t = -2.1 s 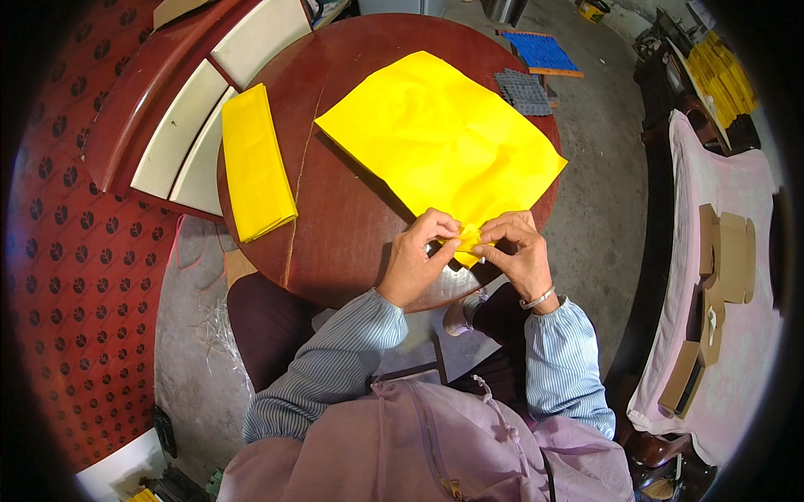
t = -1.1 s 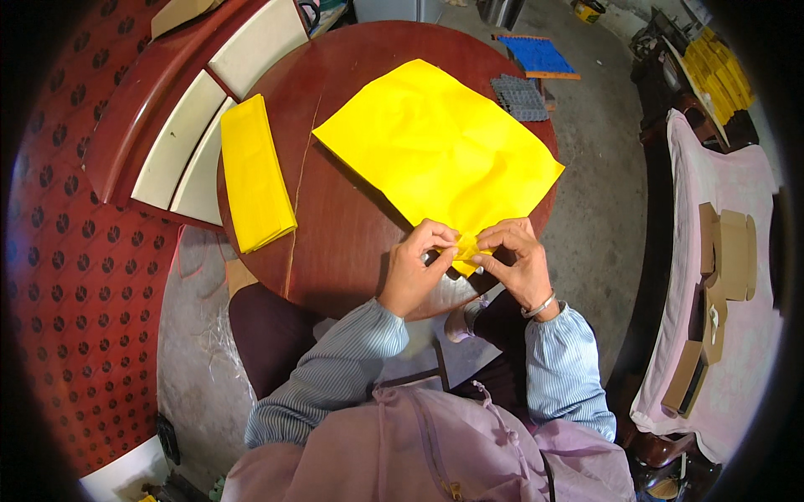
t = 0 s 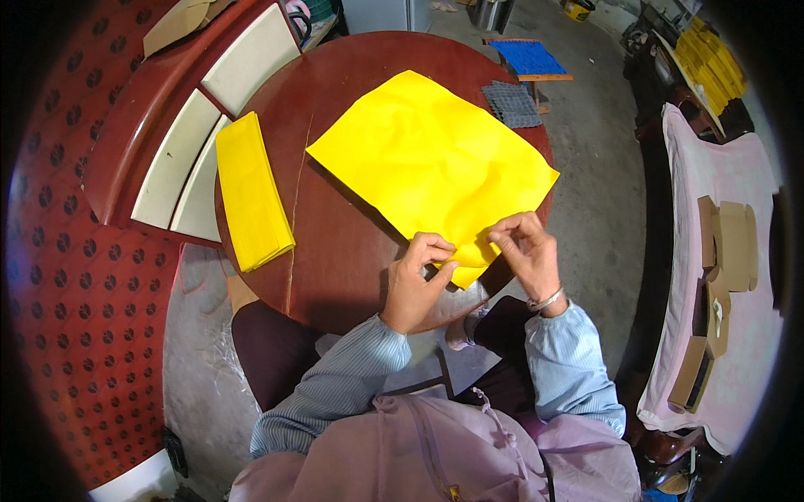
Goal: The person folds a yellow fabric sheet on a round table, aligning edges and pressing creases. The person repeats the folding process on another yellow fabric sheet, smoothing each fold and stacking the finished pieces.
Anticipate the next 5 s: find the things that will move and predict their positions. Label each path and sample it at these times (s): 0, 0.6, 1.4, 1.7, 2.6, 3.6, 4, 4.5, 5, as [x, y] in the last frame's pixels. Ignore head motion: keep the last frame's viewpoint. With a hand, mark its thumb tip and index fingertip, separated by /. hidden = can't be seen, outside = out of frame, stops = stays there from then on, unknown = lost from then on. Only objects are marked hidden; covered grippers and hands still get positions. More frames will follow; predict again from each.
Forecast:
left hand: [452, 265]/[441, 245] [448, 266]/[446, 253] [439, 271]/[452, 270] [438, 263]/[450, 263] [449, 268]/[452, 258] [447, 262]/[451, 255] [446, 264]/[452, 260] [448, 259]/[448, 253] [451, 267]/[453, 258]
right hand: [486, 238]/[492, 228] [476, 259]/[475, 238] [524, 121]/[525, 111] [505, 254]/[506, 243] [476, 276]/[479, 266] stops

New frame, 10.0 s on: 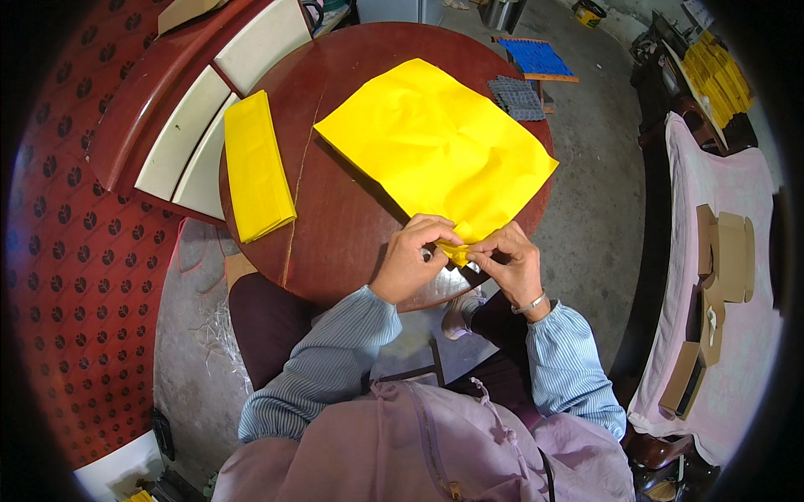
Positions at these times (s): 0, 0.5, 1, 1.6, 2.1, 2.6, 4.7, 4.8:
right hand: [470, 258]/[476, 249] [471, 258]/[476, 250] [471, 258]/[477, 251] [469, 258]/[476, 248] [470, 259]/[476, 249] [470, 260]/[475, 251] [527, 108]/[532, 99] [530, 111]/[535, 104]

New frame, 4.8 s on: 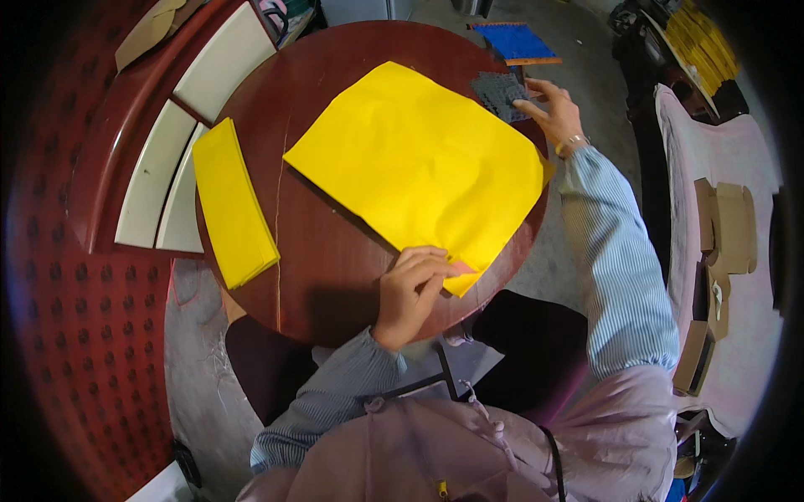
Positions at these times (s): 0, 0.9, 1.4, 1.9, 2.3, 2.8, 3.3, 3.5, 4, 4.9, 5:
right hand: [518, 106]/[524, 96] [467, 276]/[471, 264] stops

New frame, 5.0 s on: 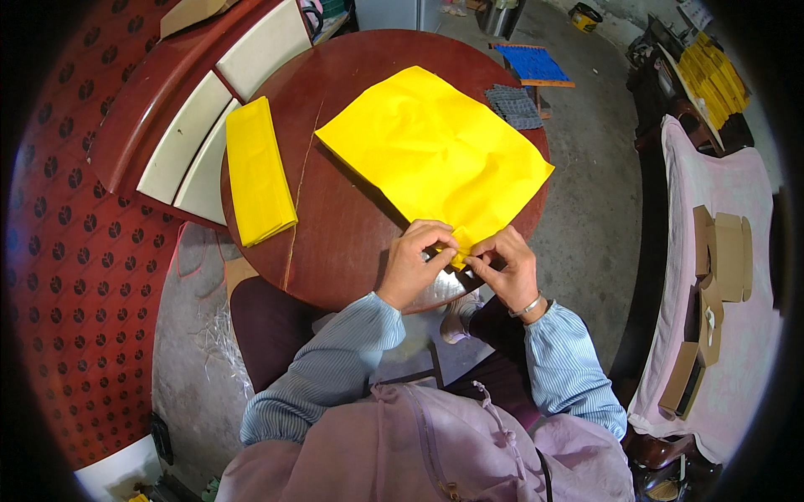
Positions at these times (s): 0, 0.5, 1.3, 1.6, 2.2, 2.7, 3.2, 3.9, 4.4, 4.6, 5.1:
large yellow fabric sheets: [435, 158] [435, 159] [435, 159] [434, 158] [437, 155] [439, 153] [448, 159] [449, 179] [445, 184] stops
left hand: [447, 251]/[449, 243] [444, 252]/[448, 246] [446, 256]/[450, 244] [448, 256]/[451, 245] [447, 252]/[445, 240] [393, 167]/[395, 158] [366, 141]/[348, 109] [443, 215]/[449, 204] [348, 173]/[359, 174] [369, 196]/[367, 178] [374, 191]/[371, 177]
right hand: [469, 261]/[473, 250] [469, 263]/[473, 255] [467, 261]/[472, 253] [468, 261]/[473, 252] [467, 260]/[474, 230] [461, 262]/[465, 240] [479, 263]/[475, 235] [527, 249]/[512, 233] [527, 212]/[524, 206] [530, 207]/[525, 203] [582, 185]/[576, 195]

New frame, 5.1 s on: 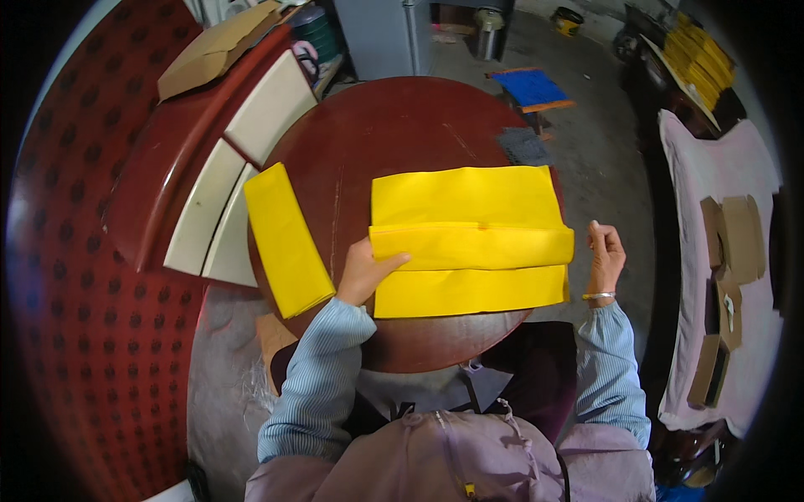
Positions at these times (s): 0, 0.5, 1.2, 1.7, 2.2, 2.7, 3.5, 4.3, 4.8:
left hand: [403, 255]/[398, 239] [396, 261]/[389, 247] [391, 259]/[388, 245] [392, 256]/[387, 239] [402, 251]/[398, 238] [401, 249]/[400, 235] [378, 230]/[394, 231] [400, 264]/[398, 241] [402, 291]/[405, 278]
right hand: [594, 221]/[590, 230] [541, 166]/[539, 159] [577, 234]/[578, 243] [556, 250]/[557, 249] [572, 252]/[573, 249] [504, 274]/[508, 266] [432, 270]/[432, 261] [531, 296]/[538, 253] [552, 278]/[546, 246]

